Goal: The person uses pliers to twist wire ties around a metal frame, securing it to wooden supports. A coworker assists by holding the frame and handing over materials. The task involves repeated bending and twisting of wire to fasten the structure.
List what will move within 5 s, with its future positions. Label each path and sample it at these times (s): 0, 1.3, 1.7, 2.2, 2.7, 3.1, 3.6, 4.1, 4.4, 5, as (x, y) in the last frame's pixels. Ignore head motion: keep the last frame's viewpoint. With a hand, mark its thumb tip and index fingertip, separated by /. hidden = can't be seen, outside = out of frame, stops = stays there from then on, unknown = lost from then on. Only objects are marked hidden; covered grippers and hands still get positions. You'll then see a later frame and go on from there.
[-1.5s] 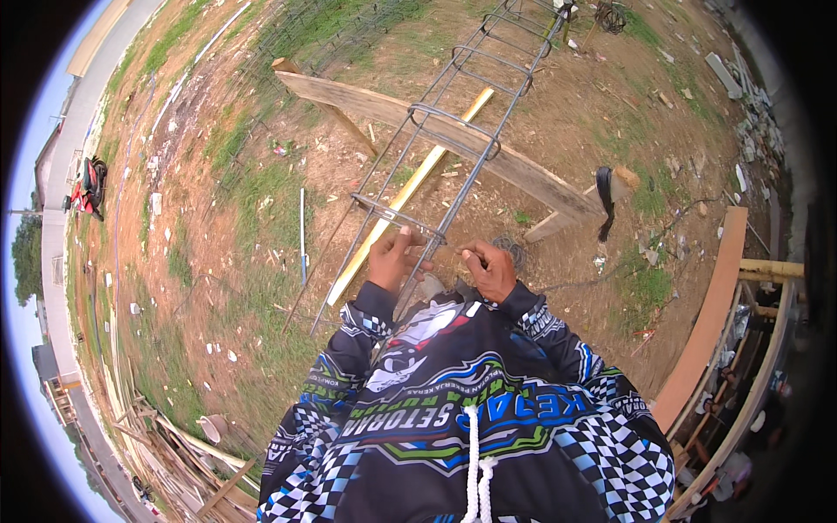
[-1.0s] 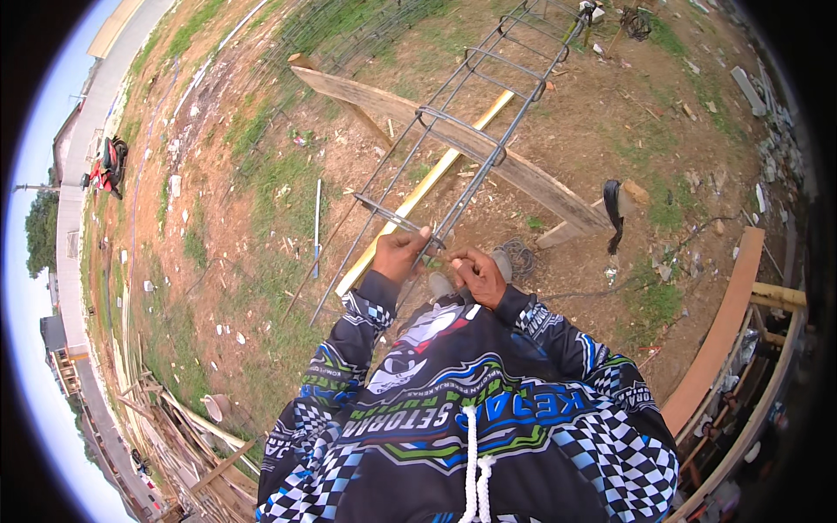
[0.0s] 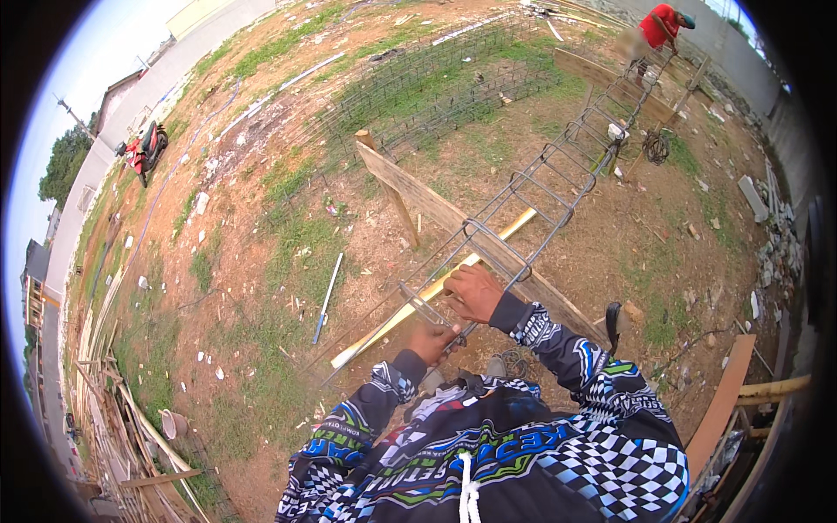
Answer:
pliers with yellow-green handles: (611, 153) (611, 153) (611, 153) (611, 153) (611, 153) (611, 153) (611, 153) (614, 155) (618, 153) (667, 101)
thin tie wire: (449, 309) (487, 341) (481, 359) (490, 323) (480, 349) (484, 345) hidden hidden hidden hidden
left hand: (461, 325)/(457, 344) (472, 326)/(471, 343) (479, 331)/(471, 351) (481, 328)/(472, 349) (481, 332)/(473, 347) (483, 335)/(468, 352) (465, 357)/(457, 350) (452, 367)/(440, 365) (452, 374)/(441, 372) (464, 356)/(449, 355)
right hand: (458, 307)/(460, 296) (506, 349)/(508, 345) (486, 387)/(488, 374) (500, 321)/(510, 325) (480, 360)/(488, 375) (475, 356)/(478, 379) (624, 203)/(627, 203) (622, 156)/(624, 136) (620, 149)/(625, 143) (666, 84)/(650, 74)

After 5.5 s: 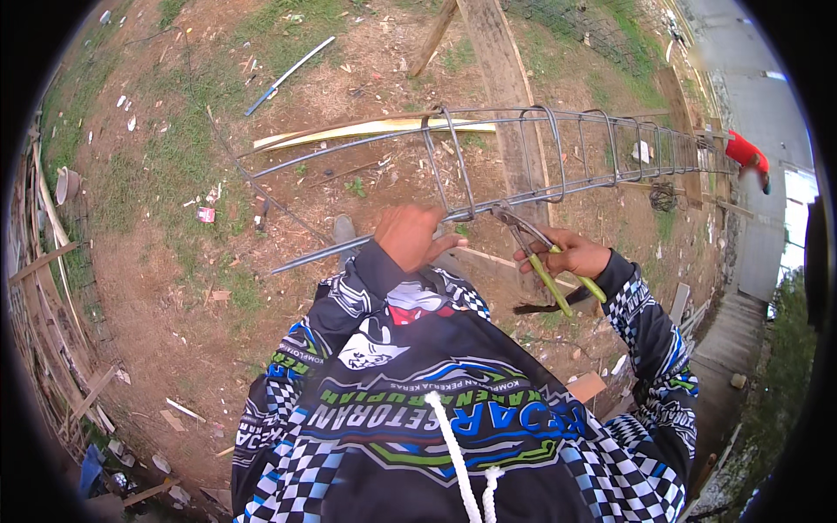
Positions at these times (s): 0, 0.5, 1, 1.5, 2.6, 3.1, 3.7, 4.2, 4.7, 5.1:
pliers with yellow-green handles: (543, 252) (525, 258) (550, 265) (564, 225) (548, 247) (523, 153) (542, 223) (517, 170) (547, 236) (538, 239)
left hand: (462, 241)/(440, 221) (471, 239)/(446, 221) (510, 266)/(530, 227) (542, 238)/(538, 224) (537, 249)/(540, 224) (513, 212)/(511, 205) (518, 247)/(529, 226) (505, 209)/(515, 196) (513, 255)/(522, 233) (539, 254)/(539, 228)
right hand: (543, 262)/(521, 228) (521, 261)/(508, 237) (534, 275)/(526, 261) (628, 247)/(575, 190) (612, 265)/(593, 250) (567, 119)/(544, 137) (583, 264)/(570, 225) (560, 125)/(544, 149) (577, 260)/(575, 235) (602, 239)/(584, 237)

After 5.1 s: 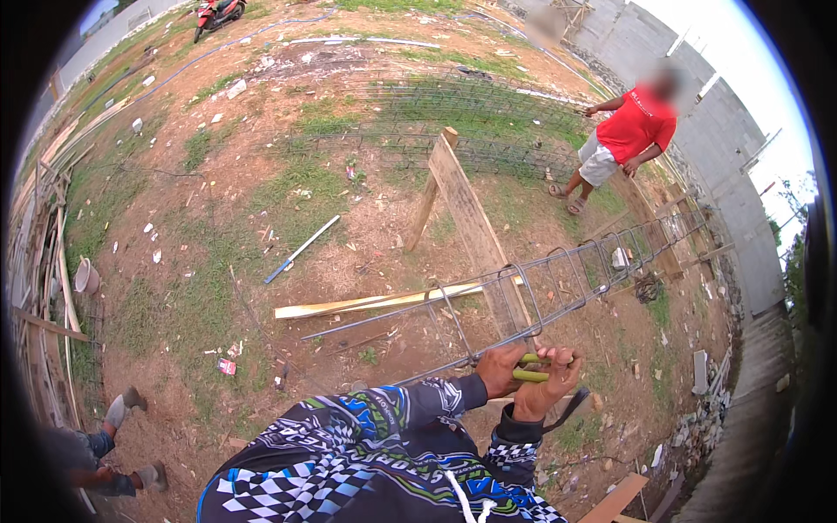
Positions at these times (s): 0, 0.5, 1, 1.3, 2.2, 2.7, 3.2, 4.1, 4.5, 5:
pliers with yellow-green handles: (527, 367) (529, 358) (530, 355) (528, 393) (505, 425) (534, 378) (526, 391) (528, 394) hidden hidden
left hand: (533, 380)/(530, 360) (533, 369)/(529, 351) (523, 379)/(524, 360) (519, 412)/(519, 384) (472, 357)/(469, 377) (427, 388)/(438, 393) (515, 324)/(531, 327) (512, 341)/(496, 326) (504, 320)/(495, 316) (524, 317)/(516, 316)
right hand: (570, 350)/(559, 354) (563, 343)/(553, 343) (551, 339)/(553, 341) (583, 384)/(567, 382) (510, 436)/(511, 437) (539, 376)/(534, 377) (518, 397)/(521, 394) (516, 391)/(507, 389) (508, 360)/(502, 356) (510, 337)/(503, 337)

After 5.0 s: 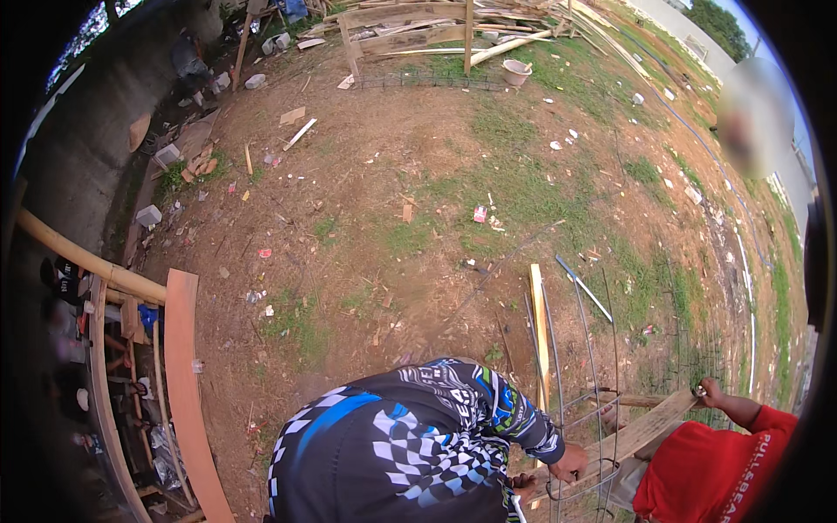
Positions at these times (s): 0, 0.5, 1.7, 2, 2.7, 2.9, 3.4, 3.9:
thin tie wire: hidden hidden (549, 493) (544, 493) (549, 501) (553, 500) (564, 483) (558, 487)
left hand: (567, 483)/(567, 476) (561, 483)/(560, 478) (556, 489)/(558, 480) (558, 485)/(559, 481) (555, 497)/(558, 487) (553, 492)/(557, 482) stops
right hand: (540, 475)/(537, 469) (548, 467)/(545, 461) (543, 501)/(541, 494) (536, 504)/(538, 499) (538, 509)/(534, 511) (549, 515)/(548, 515) (564, 485)/(567, 484) (564, 488)/(551, 489)

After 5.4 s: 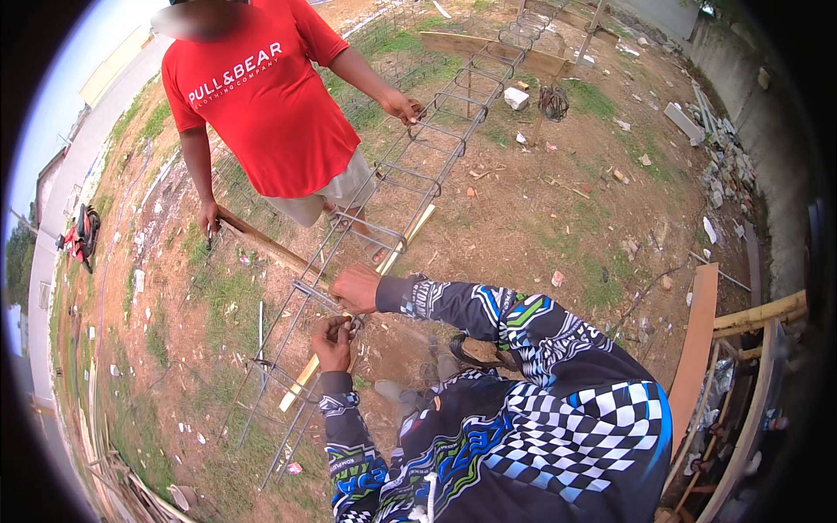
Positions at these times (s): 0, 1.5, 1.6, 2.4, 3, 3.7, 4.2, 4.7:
thin tie wire: (348, 315) (351, 270) (350, 270) (348, 286) (366, 285) hidden hidden hidden
left hand: (347, 324)/(343, 318) (354, 275)/(354, 279) (355, 276)/(355, 279) (366, 299)/(347, 287) (366, 304)/(356, 292) (366, 306)/(361, 308) (362, 314)/(356, 311) (367, 315)/(359, 306)
right hand: (346, 305)/(347, 297) (361, 271)/(346, 259) (362, 274)/(347, 261) (368, 280)/(350, 285) (360, 279)/(380, 278) (472, 343)/(464, 333) (516, 295)/(509, 288) (433, 357)/(456, 338)

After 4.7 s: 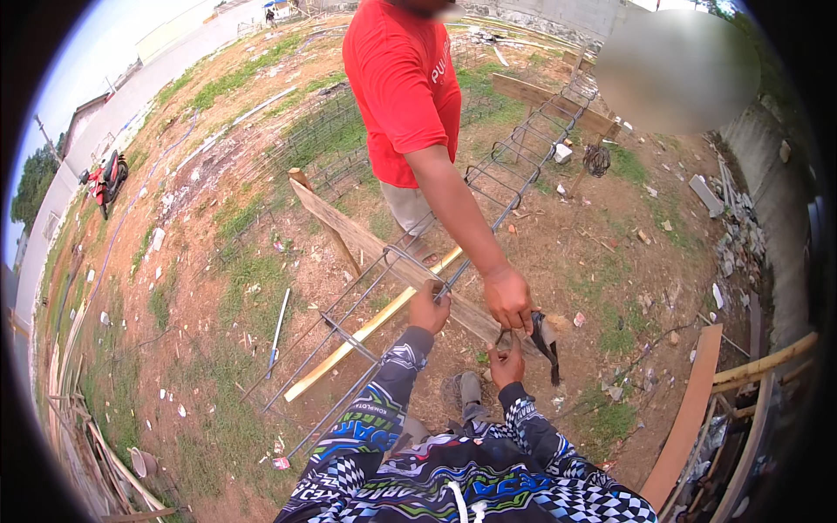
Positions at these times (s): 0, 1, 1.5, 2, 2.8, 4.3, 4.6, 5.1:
pliers with yellow-green handles: (498, 344) (487, 371) (462, 373) (487, 344) (499, 316) (495, 283) (489, 276) (493, 264)
left hand: (446, 294)/(438, 286) (441, 308)/(437, 300) (440, 307)/(434, 297) (445, 293)/(433, 280) (447, 288)/(442, 287) (454, 273)/(457, 298) (453, 272)/(452, 292) (458, 270)/(455, 289)
right hand: (491, 349)/(512, 335) (497, 361)/(504, 343) (449, 375)/(452, 381) (489, 355)/(473, 325) (503, 328)/(477, 300) (502, 286)/(504, 275) (502, 284)/(499, 269) (508, 268)/(494, 246)

